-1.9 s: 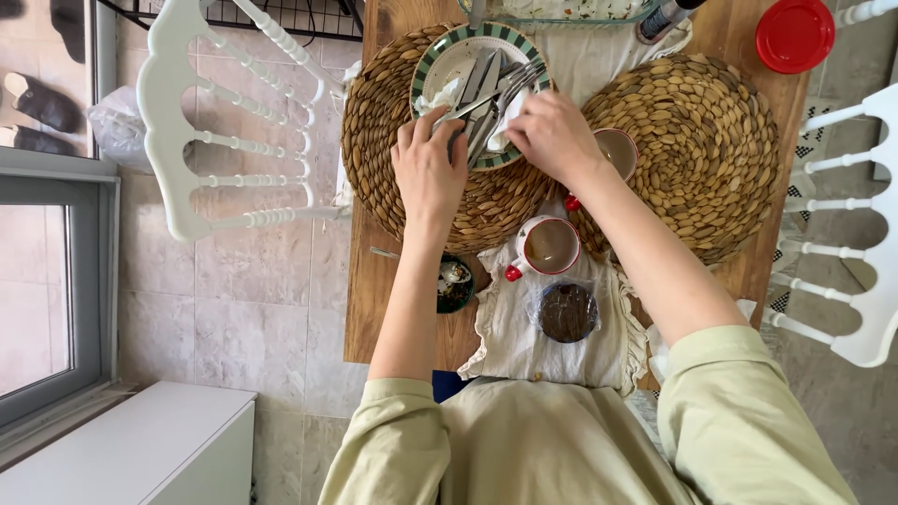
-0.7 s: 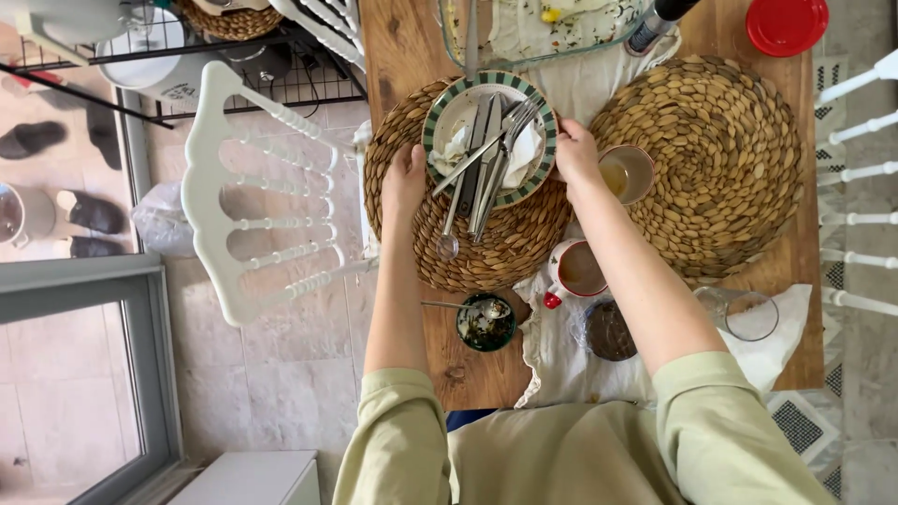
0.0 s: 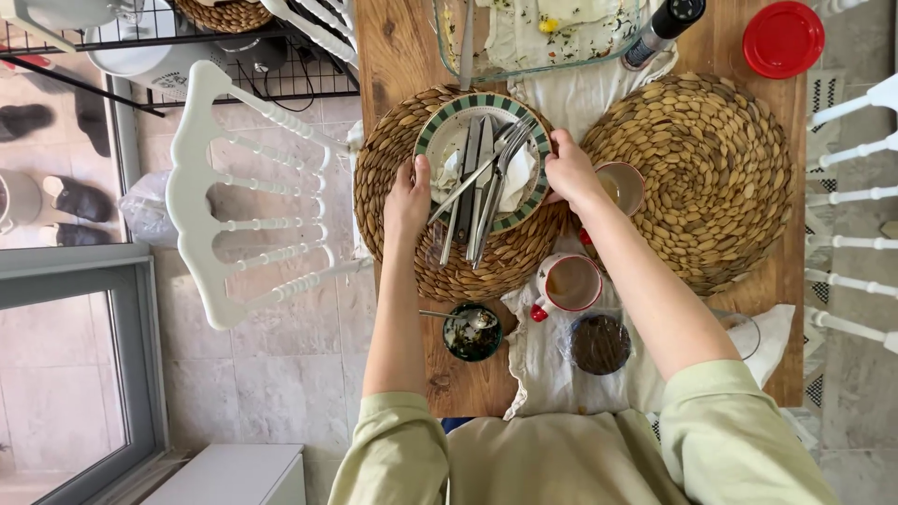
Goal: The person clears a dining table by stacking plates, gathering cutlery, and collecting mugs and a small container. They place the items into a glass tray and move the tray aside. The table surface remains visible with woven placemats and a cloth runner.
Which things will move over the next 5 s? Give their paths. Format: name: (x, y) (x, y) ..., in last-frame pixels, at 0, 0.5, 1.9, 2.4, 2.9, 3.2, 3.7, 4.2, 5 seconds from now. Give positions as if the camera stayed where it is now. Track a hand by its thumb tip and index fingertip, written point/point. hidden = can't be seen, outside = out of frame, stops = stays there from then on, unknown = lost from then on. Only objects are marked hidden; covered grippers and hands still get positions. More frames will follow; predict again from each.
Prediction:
green-striped plate with cutlery and napkins: (484, 164) (507, 111) outside outside outside outside outside stops
left hand: (420, 154)/(410, 166) (455, 93)/(430, 113) outside outside outside outside outside (541, 51)/(527, 11) (788, 82)/(792, 37)
right hand: (553, 151)/(554, 138) (586, 98)/(577, 85) outside outside outside outside outside (571, 31)/(570, 7) (796, 42)/(804, 37)

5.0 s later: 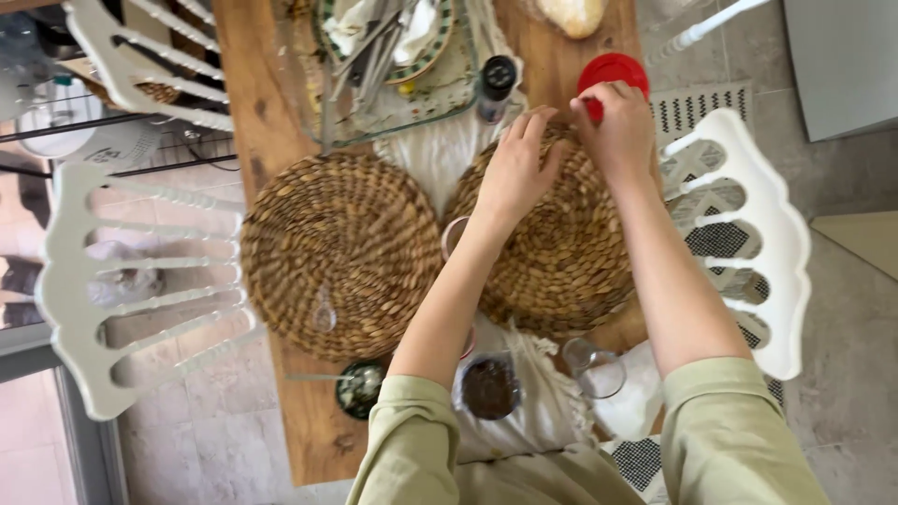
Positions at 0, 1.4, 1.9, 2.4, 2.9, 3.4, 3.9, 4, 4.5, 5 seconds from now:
red round lid: (613, 84) (537, 112) (405, 171) (375, 160) (377, 138) (346, 151) (375, 124) (375, 114) (395, 26) outside
small clear glass container: (610, 91) (525, 122) (410, 186) (356, 202) (348, 179) (353, 156) (379, 132) (380, 124) (401, 36) outside
left hand: (560, 149)/(552, 111) (577, 152)/(525, 77) (448, 230)/(362, 169) (380, 257)/(273, 198) (370, 225)/(270, 164) (372, 192)/(294, 131) (413, 169)/(306, 102) (414, 166)/(304, 96) (330, 128)/(300, 97) (330, 43)/(312, 20)
right hand: (578, 105)/(585, 100) (516, 152)/(526, 66) (368, 224)/(359, 153) (339, 168)/(314, 125) (334, 148)/(334, 100) (312, 206)/(297, 120) (350, 165)/(336, 97) (352, 152)/(336, 87) (361, 56)/outside (331, 11)/outside

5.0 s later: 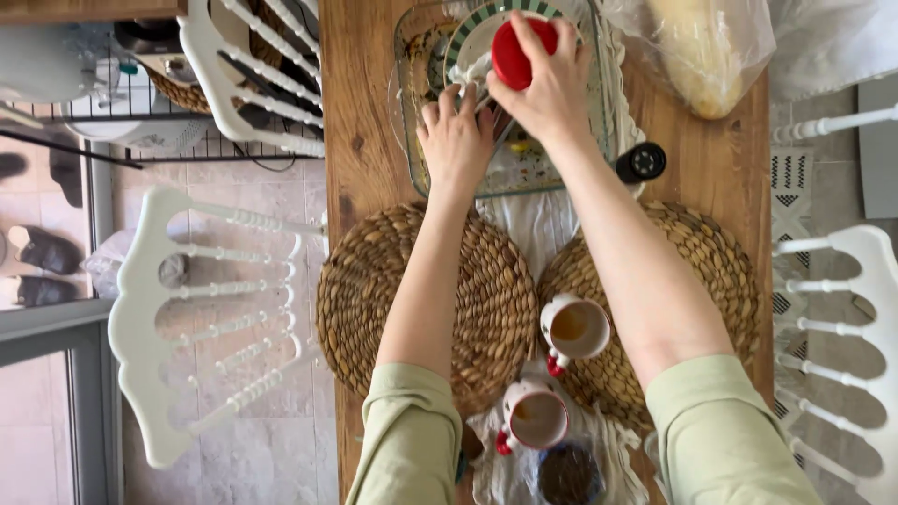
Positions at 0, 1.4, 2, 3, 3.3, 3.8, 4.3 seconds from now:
red round lid: (525, 53) (476, 48) (485, 53) stops
small clear glass container: (522, 63) (472, 50) (489, 61) stops
white mug with red handle: (574, 327) (574, 327) (574, 327) (574, 327) (574, 327) (567, 339) (571, 268)
left hand: (486, 112)/(469, 84) (476, 115)/(471, 105) (456, 141)/(458, 112) (536, 377)/(539, 356) (559, 423)/(543, 402) (569, 422)/(558, 404) (580, 363)/(558, 352)
right hand: (489, 76)/(512, 15) (446, 70)/outside (500, 72)/(507, 27) (599, 390)/(571, 348) (622, 437)/(567, 372) (603, 404)/(571, 355) (580, 328)/(589, 262)

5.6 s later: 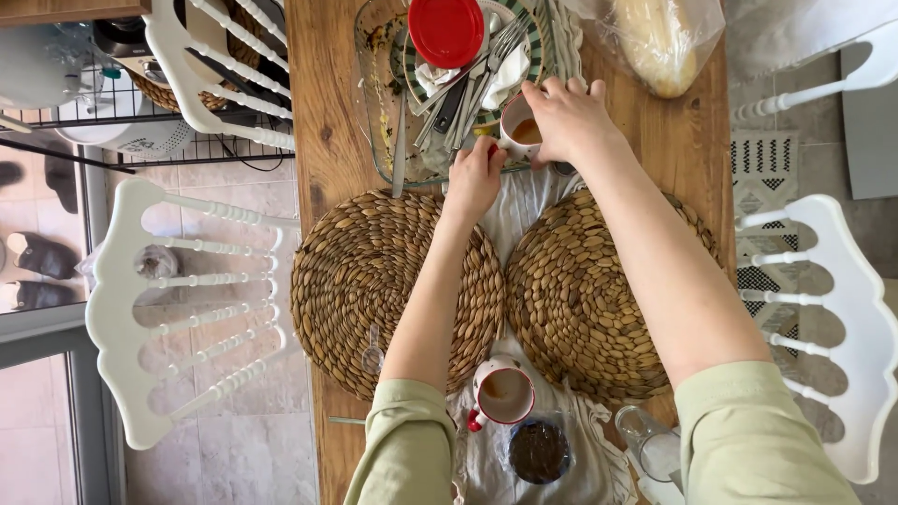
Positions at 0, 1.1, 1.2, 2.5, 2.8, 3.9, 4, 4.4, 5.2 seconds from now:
white mug with red handle: (525, 126) (528, 146) stops
white mug with red handle: (502, 391) (502, 391) (502, 391) (468, 318) (426, 218) (364, 79) (365, 80) (370, 91) hidden
left hand: (501, 154)/(494, 147) (476, 352)/(473, 333) (477, 368)/(475, 352) (432, 377)/(427, 363) (385, 277)/(374, 258) (353, 97)/(343, 94) (352, 94)/(343, 90) (347, 89)/(346, 94) (400, 220)/(381, 194)
right hand: (537, 171)/(527, 76) (530, 379)/(495, 338) (530, 411)/(491, 364) (488, 385)/(439, 329) (445, 280)/(385, 205) (383, 84)/(366, 67) (387, 81)/(373, 72) unknown

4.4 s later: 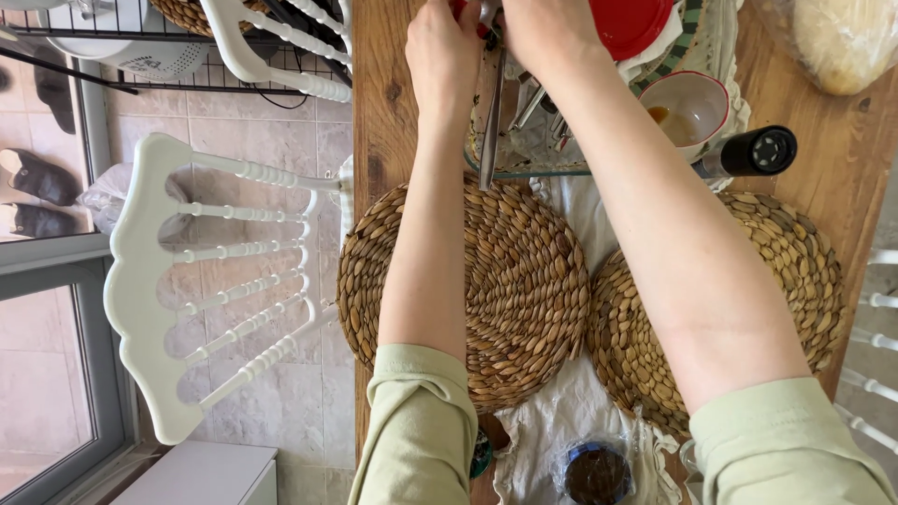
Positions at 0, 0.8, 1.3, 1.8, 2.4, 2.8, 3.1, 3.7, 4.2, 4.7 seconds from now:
white mug with red handle: (481, 10) hidden hidden hidden hidden outside stops
black pepper grinder: (748, 154) (748, 154) (748, 154) (748, 154) (748, 154) (761, 138) (840, 130) (887, 150) outside outside
rectangular glass tray: (596, 77) (596, 77) (596, 77) (596, 77) (596, 77) (596, 77) (596, 77) (596, 77) (596, 77) (592, 56)
left hand: (470, 4)/(463, 11) (546, 203)/(538, 168) (597, 403)/(596, 376) (650, 489)/(649, 462) (612, 323)/(608, 284) (623, 247)/(624, 208) (645, 244)/(647, 204) (683, 238)/(687, 203) (539, 125)/(527, 104) (464, 44)/(468, 53)

